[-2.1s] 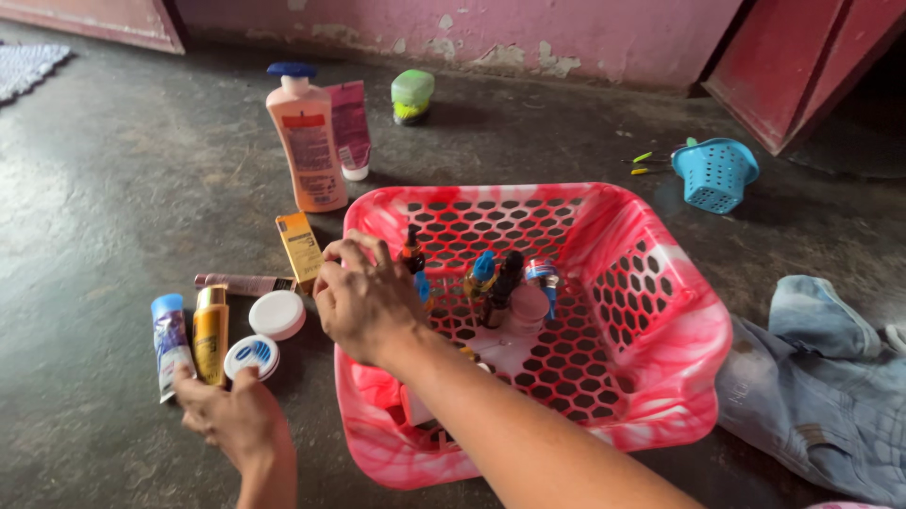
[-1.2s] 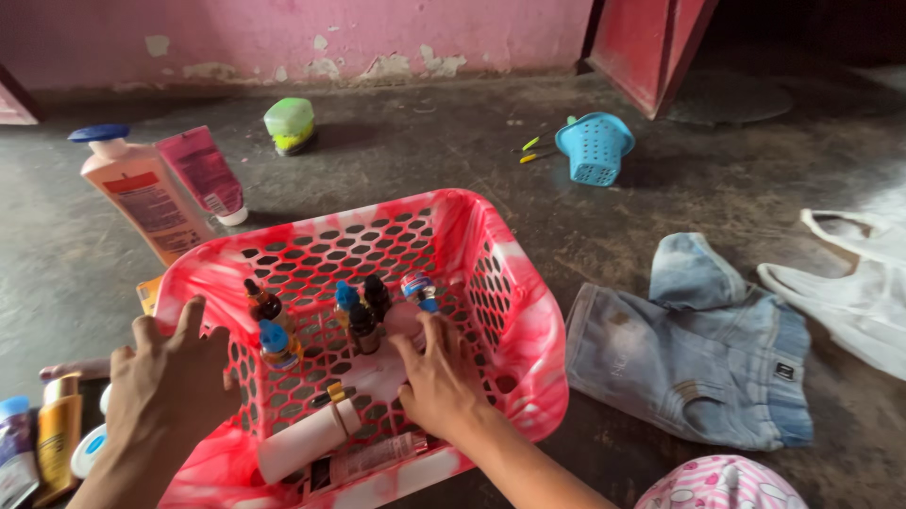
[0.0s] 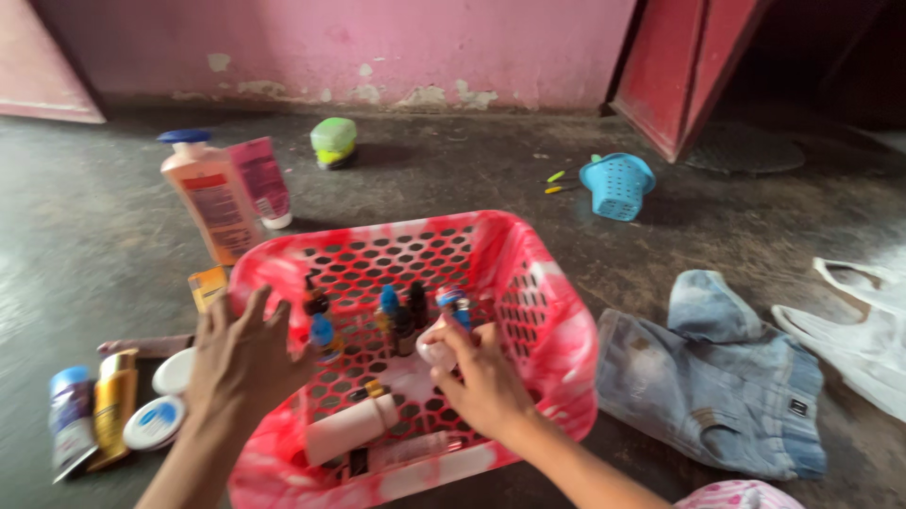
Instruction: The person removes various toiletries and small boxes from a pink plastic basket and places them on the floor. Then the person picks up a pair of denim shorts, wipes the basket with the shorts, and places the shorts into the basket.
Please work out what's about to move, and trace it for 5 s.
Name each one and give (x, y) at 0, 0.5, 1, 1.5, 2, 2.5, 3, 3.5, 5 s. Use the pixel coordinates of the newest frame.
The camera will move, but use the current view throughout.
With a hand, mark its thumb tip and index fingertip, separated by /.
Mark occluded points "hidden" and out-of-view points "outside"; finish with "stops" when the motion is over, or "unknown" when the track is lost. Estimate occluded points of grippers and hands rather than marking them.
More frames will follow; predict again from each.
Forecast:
round jar with pink lid: (437, 349) (164, 398) (124, 463) (113, 469) (102, 475) stops
clear bottle with blue cap: (454, 304) (454, 304) (454, 304) (454, 304) (454, 304) (454, 304) (464, 305) (465, 303) (188, 431)
left hand: (310, 344)/(284, 301) (99, 425)/(131, 349) (125, 466)/(82, 468) (100, 467)/(30, 428) (289, 342)/(274, 285) (317, 352)/(313, 311) (314, 352)/(311, 316) (315, 353)/(307, 317) (198, 435)/(149, 377)
right hand: (434, 375)/(430, 336) (173, 467)/(104, 443) (186, 350)/(179, 362) (182, 352)/(172, 366) (301, 471)/(272, 441) (497, 337)/(486, 290) (478, 355)/(463, 304) (478, 345)/(456, 302) (140, 469)/(157, 392)

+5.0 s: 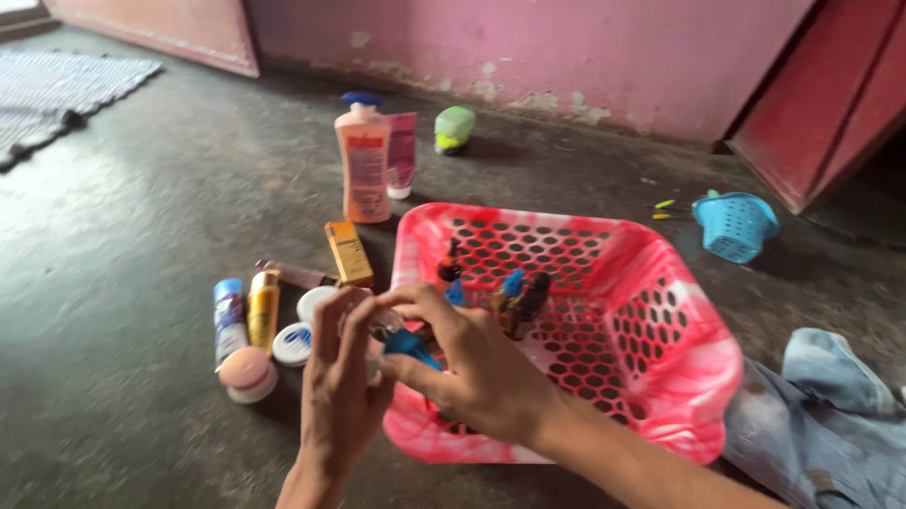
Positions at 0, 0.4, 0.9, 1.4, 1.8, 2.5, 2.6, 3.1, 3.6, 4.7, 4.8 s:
clear bottle with blue cap: (396, 346) (309, 355) (316, 364) (309, 355) stops
white cylindrical bottle: (468, 389) (468, 389) (468, 389) (468, 389) (468, 395) (506, 363) (516, 358) (586, 327) (236, 360) (364, 332) (360, 331)
left hand: (394, 353)/(380, 292) (339, 367)/(296, 336) (326, 378)/(305, 348) (320, 340)/(295, 313) (440, 279)/(430, 233) (449, 297)/(446, 274) (449, 289)/(446, 274) (471, 292)/(482, 248) (284, 349)/(226, 349) (374, 374)/(331, 339) (333, 395)/(271, 350)
right hand: (387, 364)/(392, 305) (352, 297)/(352, 309) (374, 301)/(365, 310) (382, 326)/(377, 291) (495, 414)/(481, 390) (532, 381)/(529, 343) (539, 371)/(539, 335) (573, 326)/(586, 286) (346, 335)/(337, 323) (383, 323)/(379, 324) (379, 323)/(378, 325)

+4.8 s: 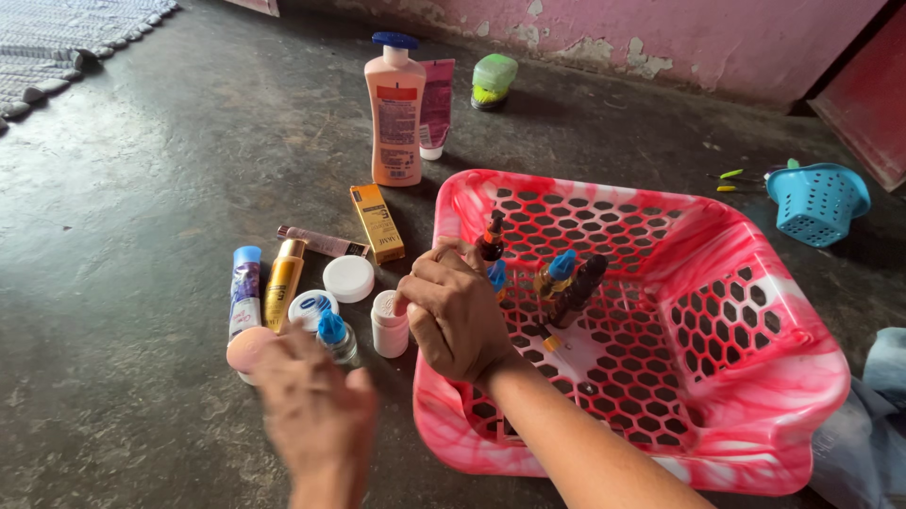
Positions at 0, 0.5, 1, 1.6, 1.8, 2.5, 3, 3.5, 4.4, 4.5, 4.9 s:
round jar with pink lid: (249, 351) (253, 301) (261, 295) stops
white cylindrical bottle: (391, 324) (391, 324) (391, 324) (391, 324) (391, 324) (328, 291) (209, 314) (211, 292) stops
small dark bottle with black cap: (569, 303) (569, 303) (569, 303) (569, 303) (569, 303) (569, 303) (569, 303) (569, 303) (569, 303) (573, 305) (591, 316)
white jar with blue label: (313, 310) (313, 310) (311, 296) (309, 281) stops
left hand: (354, 374)/(289, 324) (281, 316)/(203, 286) (385, 311)/(352, 267) (341, 301)/(316, 253) (341, 343)/(380, 325) (331, 331)/(305, 276) (252, 336)/(209, 340) (195, 339)/(122, 320) (501, 309)/(516, 248) (504, 307)/(519, 251) (502, 297)/(514, 254)
right hand: (411, 309)/(408, 309) (407, 303)/(404, 305) (408, 306)/(407, 308) (407, 306)/(407, 308) (403, 308)/(406, 310) (403, 308)/(405, 310) (396, 304)/(401, 309) (397, 303)/(396, 305) (608, 351)/(641, 288) (609, 340)/(653, 281) (599, 329)/(624, 293)

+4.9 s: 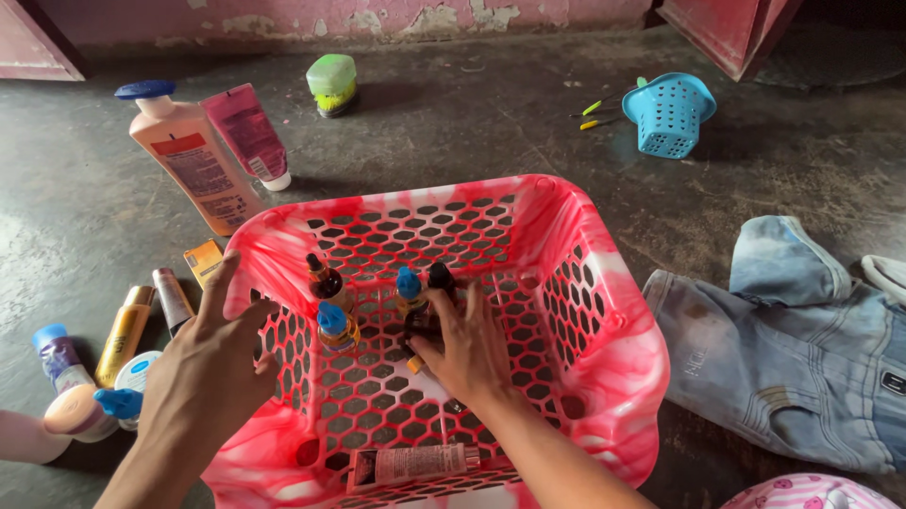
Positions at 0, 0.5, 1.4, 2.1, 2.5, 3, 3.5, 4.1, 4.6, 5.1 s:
small dark bottle with black cap: (420, 324) (431, 339) (94, 417) (180, 379) (179, 352) stops
amber dropper bottle with gold collar: (324, 279) (324, 279) (324, 279) (324, 279) (324, 279) (324, 279) (323, 310) (343, 311) outside (51, 400)
yellow oil bottle with blue cap: (335, 327) (335, 327) (335, 327) (335, 327) (335, 327) (335, 332) (335, 339) (359, 363) (68, 435) (57, 364)
pink plastic basket: (439, 346) (439, 346) (439, 346) (439, 346) (439, 346) (426, 372) (451, 350) (440, 371) (416, 368) (416, 368)
left hand: (267, 360)/(271, 306) (253, 366)/(259, 308) (99, 433)/(45, 428) (177, 390)/(146, 374) (130, 392)/(142, 372) (259, 317)/(257, 280) (263, 332)/(281, 283) (241, 304)/(240, 265) outside (123, 403)/(93, 385)
right hand: (416, 342)/(430, 295) (414, 358)/(431, 333) outside (56, 426)/(89, 430) (102, 416)/(111, 423) (218, 385)/(200, 388) (300, 336)/(327, 293) (315, 356)/(337, 327) outside outside/(53, 355)

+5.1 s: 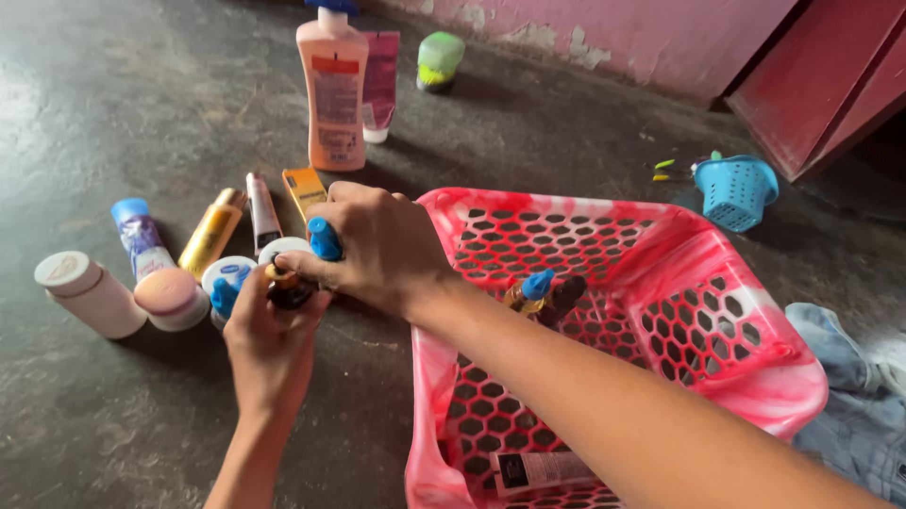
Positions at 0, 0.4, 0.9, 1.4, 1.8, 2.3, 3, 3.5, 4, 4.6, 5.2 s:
clear bottle with blue cap: (226, 303) (226, 303) (226, 303) (226, 303) (226, 303) (226, 303) (226, 303) (229, 270) (229, 242) stops
white cylindrical bottle: (91, 294) (91, 294) (91, 294) (91, 294) (91, 294) (91, 294) (91, 294) (91, 294) (91, 294) (94, 300) (206, 273)
amber dropper bottle with gold collar: (289, 283) (280, 284) (259, 219) stops
yellow oil bottle with blue cap: (326, 252) (321, 255) (323, 263) (346, 316) (315, 300) (294, 261) (291, 244) stops
left hand: (318, 306)/(292, 281) (298, 295)/(270, 250) (336, 320)/(296, 240) (365, 329)/(337, 289) (335, 314)/(295, 306) (309, 289)/(306, 288) (263, 368)/(232, 394) (246, 289)/(233, 305) (239, 306)/(217, 313) (196, 331)/(131, 325) (232, 296)/(182, 293)
right hand: (276, 264)/(321, 242) (266, 261)/(328, 250) (254, 262)/(336, 245) (290, 202)/(330, 228) (293, 198)/(323, 227) (296, 192)/(318, 226) (294, 193)/(312, 231) (308, 187)/(320, 225) stops

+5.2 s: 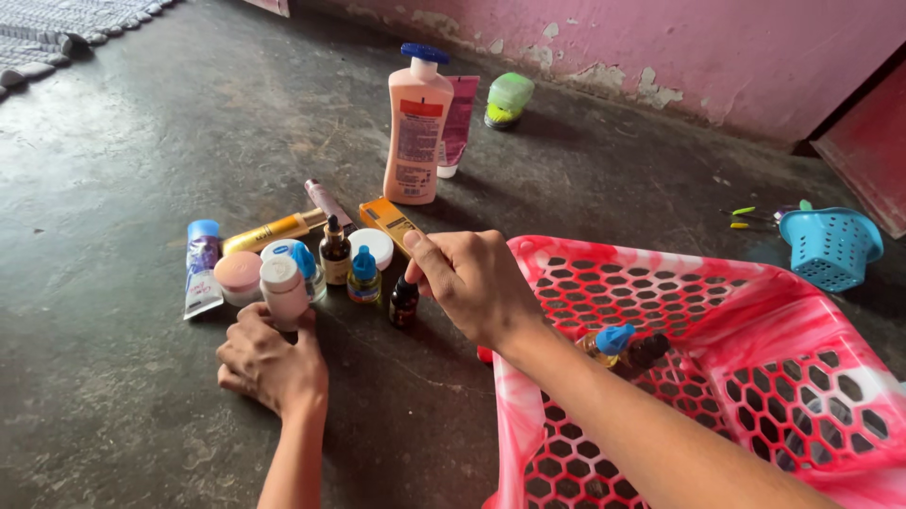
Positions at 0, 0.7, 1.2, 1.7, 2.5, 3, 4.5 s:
white cylindrical bottle: (285, 291) (266, 272) stops
yellow oil bottle with blue cap: (606, 345) (606, 345) (606, 345) (625, 344) (660, 361) (508, 322) (163, 357)
dark brown bottle with black cap: (643, 355) (643, 355) (643, 355) (648, 346) (651, 412) (526, 373) (423, 311)
pink plastic basket: (699, 393) (699, 393) (699, 393) (709, 419) (726, 432) (740, 447) (740, 447)
left hand: (308, 316)/(267, 311) (399, 323)/(381, 296) (519, 335)/(540, 274) (545, 342)/(562, 293) (573, 326)/(575, 272) (486, 337)/(489, 283) (425, 329)/(427, 298)
right hand: (405, 230)/(413, 275) (464, 297)/(451, 302) (768, 431)/(766, 406) (635, 360)/(687, 309) (652, 357)/(659, 358) (495, 320)/(506, 276) (427, 272)/(437, 240)

